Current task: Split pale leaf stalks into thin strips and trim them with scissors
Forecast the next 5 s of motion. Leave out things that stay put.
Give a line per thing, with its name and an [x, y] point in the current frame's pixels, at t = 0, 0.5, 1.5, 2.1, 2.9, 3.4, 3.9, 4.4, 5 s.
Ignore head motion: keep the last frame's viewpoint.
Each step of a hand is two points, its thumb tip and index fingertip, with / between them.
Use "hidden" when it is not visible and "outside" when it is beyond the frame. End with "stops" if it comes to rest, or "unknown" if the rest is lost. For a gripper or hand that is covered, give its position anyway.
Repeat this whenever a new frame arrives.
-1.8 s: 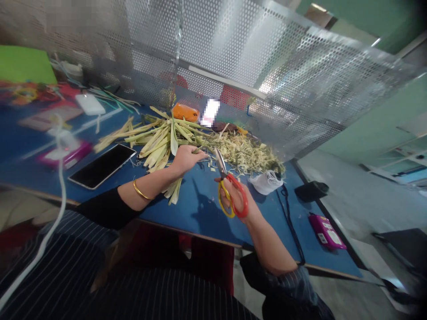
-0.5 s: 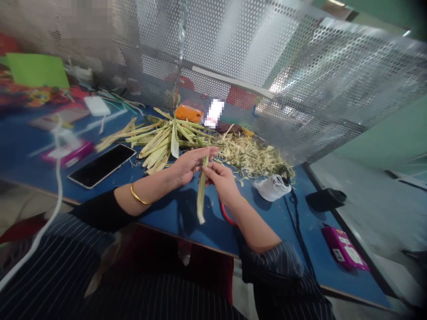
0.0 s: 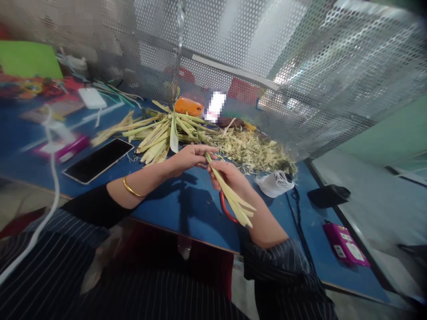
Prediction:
pale leaf stalk split into strips: [223, 185] [213, 155] [211, 163] [212, 165] [208, 170] [211, 165] [207, 162] [205, 162] [212, 167]
left hand: [211, 163]/[220, 151] [217, 165]/[219, 172] [205, 150]/[212, 152] [214, 160]/[217, 165] [216, 182]/[217, 187] [213, 161]/[220, 168] [208, 159]/[207, 160] [209, 160]/[208, 162] [213, 176]/[217, 182]
right hand: [210, 163]/[209, 171] [218, 154]/[220, 158] [217, 166]/[208, 166] [219, 152]/[219, 167] [208, 165]/[207, 167] [218, 157]/[217, 160] [212, 168]/[206, 162] [210, 169]/[201, 164] [217, 159]/[217, 163]

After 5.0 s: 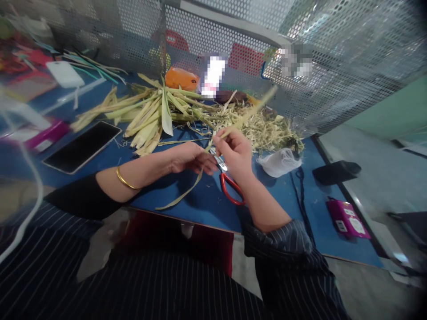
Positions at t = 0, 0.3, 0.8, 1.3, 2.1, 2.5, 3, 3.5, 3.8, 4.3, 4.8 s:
pale leaf stalk split into strips: [209, 148] [199, 145] [200, 143] [198, 140] [205, 143] [206, 141] [207, 143] [203, 142] [200, 142] [201, 142] [204, 141]
left hand: [211, 159]/[216, 165] [197, 136]/[205, 133] [197, 133]/[206, 128] [202, 137]/[208, 134] [208, 139]/[216, 144] [208, 138]/[214, 144] [210, 147]/[217, 152] [205, 142]/[214, 146] [202, 137]/[210, 137] [205, 142]/[209, 142] [214, 141]/[212, 149]
right hand: [215, 138]/[215, 143] [203, 159]/[199, 159] [202, 160]/[197, 159] [202, 154]/[195, 144] [212, 140]/[213, 149] [216, 137]/[220, 151] [219, 136]/[220, 139] [210, 140]/[214, 153] [217, 145]/[211, 141] [204, 158]/[195, 157] [217, 149]/[207, 145]

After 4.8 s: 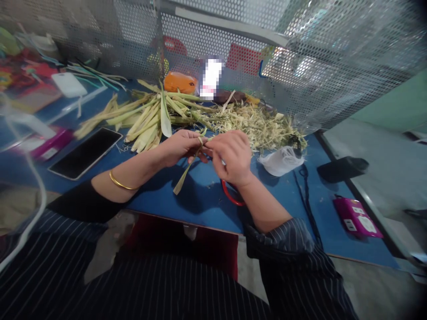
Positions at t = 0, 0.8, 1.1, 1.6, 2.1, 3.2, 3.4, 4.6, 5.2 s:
pale leaf stalk split into strips: [202, 143] [204, 148] [204, 146] [199, 142] [198, 140] [205, 142] [205, 147] [203, 150] [210, 147]
left hand: [211, 142]/[210, 150] [209, 149]/[214, 156] [206, 149]/[213, 153] [202, 139]/[207, 138] [202, 138]/[209, 138] [206, 140]/[206, 147] [206, 144]/[204, 153] [203, 143]/[200, 145] [209, 150]/[207, 154]
right hand: [214, 150]/[205, 147] [210, 143]/[211, 146] [211, 142]/[211, 144] [205, 147]/[207, 145] [213, 142]/[211, 146] [212, 143]/[215, 153] [211, 149]/[212, 156] [206, 155]/[198, 151] [210, 143]/[213, 148]

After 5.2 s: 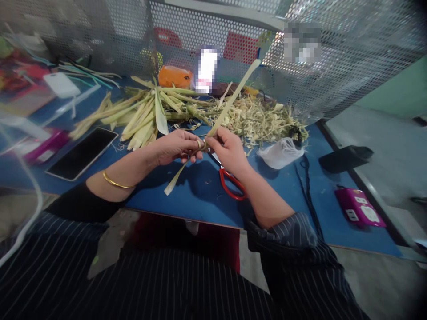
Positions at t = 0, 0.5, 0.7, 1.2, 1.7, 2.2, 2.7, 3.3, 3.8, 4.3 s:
left hand: [205, 146]/[203, 150] [204, 143]/[208, 139] [207, 145]/[207, 141] [207, 140]/[207, 141] [206, 138]/[204, 142] [204, 136]/[203, 137] [207, 136]/[206, 140] [205, 142]/[205, 140] [201, 139]/[198, 139] [199, 135]/[199, 137]
right hand: [206, 138]/[209, 144] [211, 135]/[218, 143] [211, 136]/[218, 143] [211, 136]/[218, 143] [209, 136]/[215, 144] [208, 137]/[212, 143] [204, 136]/[213, 142] [209, 144]/[214, 138] [218, 156]/[214, 150] [232, 122]/[230, 123]

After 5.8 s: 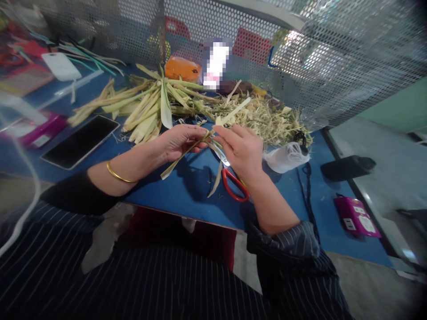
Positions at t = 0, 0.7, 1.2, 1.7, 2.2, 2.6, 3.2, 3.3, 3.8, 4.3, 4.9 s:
pale leaf stalk split into strips: [209, 135] [209, 135] [210, 135] [209, 136] [210, 137] [209, 143] [213, 155] [215, 158] [219, 170] [218, 171] [213, 151]
left hand: [209, 135]/[207, 135] [209, 136]/[208, 135] [210, 137]/[208, 135] [209, 135]/[211, 136] [208, 137]/[213, 138] [211, 142]/[213, 144] [216, 156]/[217, 152] [216, 159]/[217, 157] [217, 174]/[217, 177] [220, 177]/[216, 180] [223, 153]/[221, 158]
right hand: [216, 137]/[214, 127] [219, 135]/[210, 126] [220, 136]/[211, 133] [223, 135]/[214, 135] [222, 135]/[213, 135] [212, 139]/[208, 138] [213, 142]/[213, 145] [214, 140]/[215, 144] [231, 122]/[229, 132] [227, 124]/[225, 132] [249, 116]/[243, 121]

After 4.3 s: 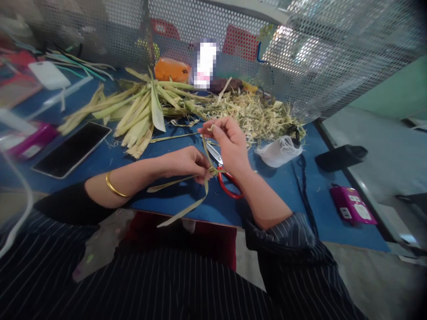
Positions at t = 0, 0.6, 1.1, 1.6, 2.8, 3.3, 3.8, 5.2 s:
pale leaf stalk split into strips: [211, 170] [205, 151] [205, 150] [201, 140] [194, 130] [195, 139] [207, 147] [203, 138]
left hand: [213, 176]/[210, 179] [215, 152]/[214, 157] [212, 149]/[209, 156] [204, 133]/[204, 140] [199, 129]/[200, 128] [199, 131]/[201, 131] [206, 147]/[204, 154] [202, 133]/[201, 140]
right hand: [216, 123]/[215, 131] [236, 114]/[231, 119] [211, 130]/[215, 139] [208, 128]/[208, 143] [194, 144]/[200, 151] [193, 152]/[195, 162] [212, 131]/[210, 135] [201, 141]/[204, 152]

